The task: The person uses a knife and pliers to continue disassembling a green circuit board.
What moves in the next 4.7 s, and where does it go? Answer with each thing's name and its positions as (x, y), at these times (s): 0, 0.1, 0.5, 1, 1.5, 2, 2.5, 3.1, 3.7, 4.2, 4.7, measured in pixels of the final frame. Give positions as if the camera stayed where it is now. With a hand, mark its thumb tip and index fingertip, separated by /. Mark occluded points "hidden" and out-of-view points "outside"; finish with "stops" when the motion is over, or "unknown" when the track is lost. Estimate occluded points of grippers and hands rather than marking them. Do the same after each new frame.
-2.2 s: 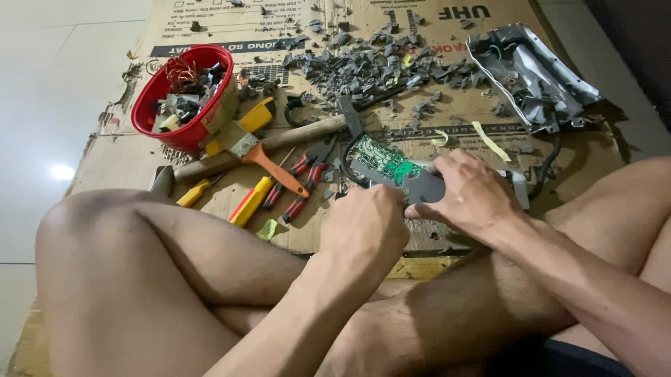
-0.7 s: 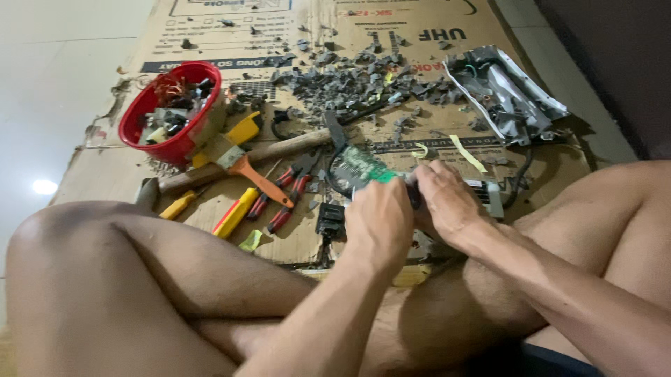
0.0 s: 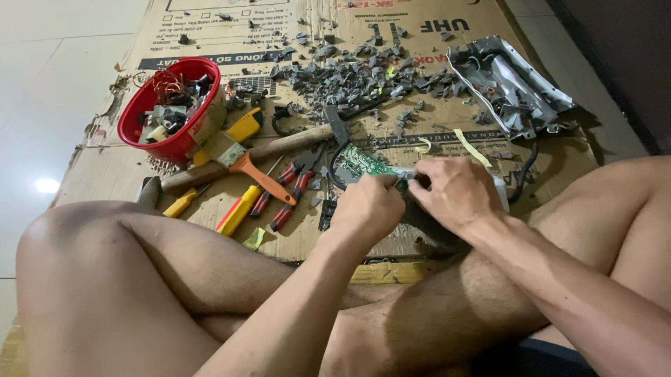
green circuit board with gray coating: (392, 178) (395, 179) (400, 191) (402, 173) (386, 166) (395, 171) (398, 169) (399, 164) (398, 159) (393, 163) (390, 164)
small thin-bladed knife: (396, 182) (395, 183) hidden hidden hidden hidden hidden hidden hidden (408, 173) (408, 173)
left hand: (391, 190)/(400, 184) (390, 190)/(400, 184) (389, 190)/(394, 183) (396, 196)/(404, 199) (416, 193)/(413, 205) (406, 207)/(402, 204) (418, 204)/(414, 194) (409, 194)/(409, 196) (406, 183)/(415, 187) (402, 182)/(412, 177) (402, 184)/(415, 176)
right hand: (408, 180)/(415, 184) (420, 170)/(424, 175) (436, 212)/(427, 193) (421, 205)/(418, 176) (421, 188)/(431, 176) (426, 203)/(430, 172) (438, 198)/(434, 169) (429, 203)/(436, 175) (419, 191)/(430, 160) (425, 179)/(421, 166) (435, 174)/(425, 169)

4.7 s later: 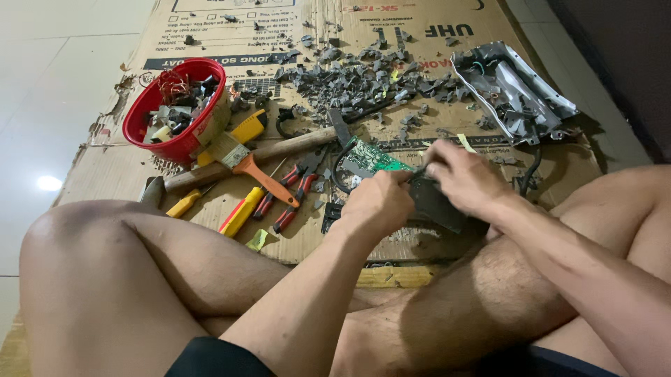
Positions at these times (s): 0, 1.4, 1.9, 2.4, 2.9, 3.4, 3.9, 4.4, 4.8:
small thin-bladed knife: (411, 177) hidden hidden hidden hidden (362, 171) hidden hidden hidden
left hand: (405, 187)/(418, 180) (397, 221)/(403, 207) (418, 214)/(417, 208) (422, 206)/(407, 187) (429, 206)/(429, 183) (378, 195)/(365, 184) (411, 210)/(415, 214) (419, 214)/(418, 209) (424, 196)/(432, 199)
right hand: (437, 178)/(427, 173) (431, 210)/(434, 184) (452, 204)/(442, 185) (450, 208)/(445, 185) (446, 209)/(442, 186) (424, 214)/(436, 180) (439, 197)/(437, 180) (452, 196)/(440, 179) (435, 199)/(443, 184)

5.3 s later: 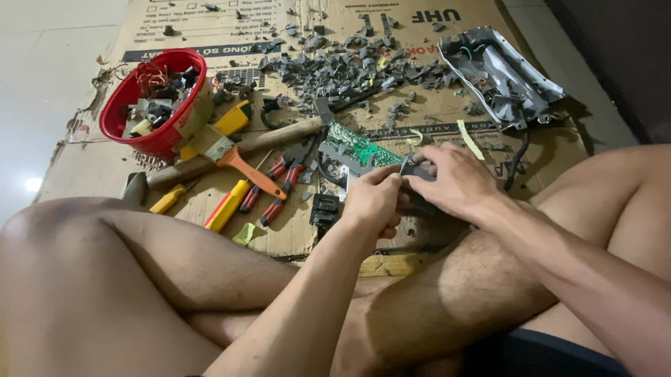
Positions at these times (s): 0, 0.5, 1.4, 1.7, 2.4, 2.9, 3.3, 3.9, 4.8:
green circuit board with gray coating: (380, 160) (378, 163) (371, 156) (368, 155) (372, 162) (370, 169) stops
small thin-bladed knife: (402, 173) (370, 167) hidden hidden (399, 176) (378, 182) stops
left hand: (393, 173)/(397, 167) (385, 192)/(394, 192) (394, 188)/(391, 203) (389, 182)/(386, 188) (390, 188)/(398, 195) (379, 186)/(383, 178) (374, 188)/(377, 179) stops
right hand: (411, 181)/(417, 163) (412, 184)/(413, 166) (414, 163)/(411, 168) (416, 181)/(421, 178) (416, 189)/(410, 171) (398, 193)/(402, 174) (397, 196)/(390, 181) (403, 186)/(401, 191) (413, 199)/(392, 174)

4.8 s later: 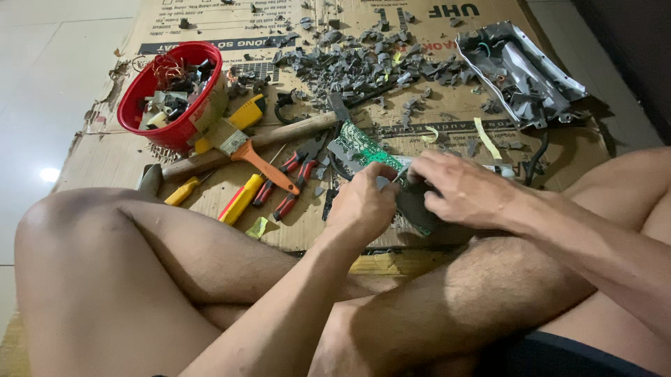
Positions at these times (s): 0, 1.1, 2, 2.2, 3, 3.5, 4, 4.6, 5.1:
green circuit board with gray coating: (386, 164) (391, 159) (395, 159) (388, 158) (391, 162) (397, 161) (393, 158) (399, 158) (397, 152)
small thin-bladed knife: (394, 180) hidden hidden hidden (422, 179) hidden hidden hidden hidden
left hand: (391, 181)/(393, 175) (413, 188)/(414, 189) (422, 202)/(422, 185) (429, 200)/(428, 204) (422, 188)/(426, 182) (411, 198)/(421, 199) (419, 191)/(418, 203) (418, 204)/(429, 191) (419, 197)/(422, 192)
right hand: (429, 196)/(407, 170) (464, 186)/(445, 178) (460, 189)/(450, 179) (459, 176)/(450, 181) (454, 152)/(457, 171) (458, 196)/(455, 175) (458, 182)/(449, 177) (432, 203)/(443, 169) (422, 205)/(442, 170)

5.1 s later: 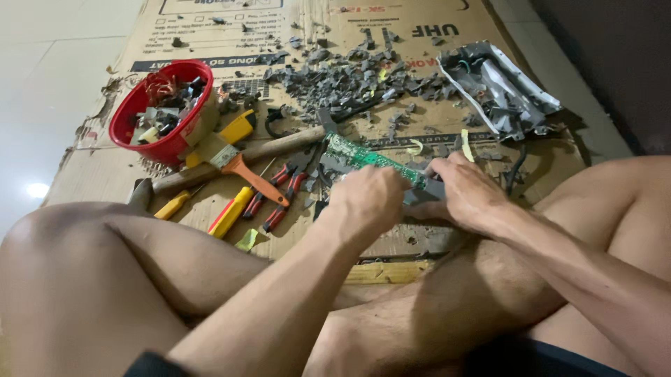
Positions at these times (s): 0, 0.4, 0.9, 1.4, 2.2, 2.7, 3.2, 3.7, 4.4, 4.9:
green circuit board with gray coating: (382, 164) (381, 173) (384, 168) (376, 175) (378, 178) (383, 181) (382, 179) (378, 179) (376, 172) (381, 175)
small thin-bladed knife: hidden hidden (420, 182) (398, 197) (402, 194) (402, 197) (406, 195) (402, 192) (398, 187) hidden
left hand: (402, 207)/(406, 202) (396, 199)/(405, 193) (408, 194)/(420, 195) (400, 202)/(407, 194) (399, 206)/(410, 202) (395, 205)/(405, 205) (396, 204)/(405, 199) (418, 200)/(420, 209) (392, 197)/(393, 200) (392, 199)/(395, 200)
right hand: (406, 215)/(426, 181) (414, 216)/(429, 180) (432, 205)/(434, 177) (421, 189)/(416, 179) (412, 187)/(420, 185) (436, 204)/(439, 202) (430, 207)/(436, 203) (433, 199)/(425, 201) (412, 182)/(411, 170) (453, 162)/(454, 156)

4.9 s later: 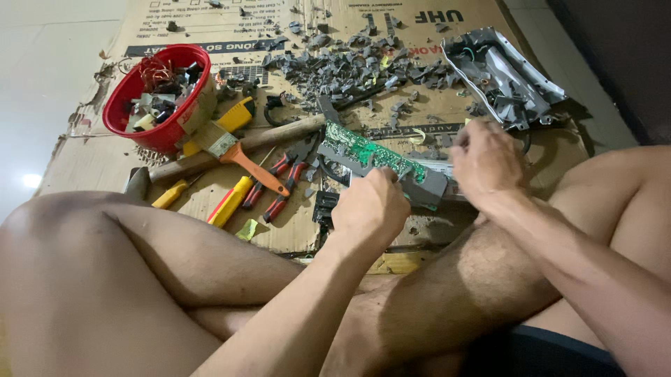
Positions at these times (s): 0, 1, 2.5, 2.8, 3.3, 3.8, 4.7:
left hand: (393, 187)/(396, 188) (422, 210)/(417, 215) (432, 191)/(443, 193) (415, 195)/(427, 189) (414, 197)/(424, 187) (383, 190)/(393, 189) (363, 180)/(365, 186)
right hand: (455, 150)/(457, 144) (438, 198)/(441, 177) (446, 195)/(441, 177) (430, 186)/(434, 165) (452, 146)/(450, 151) (410, 187)/(416, 162) (407, 187)/(408, 158)

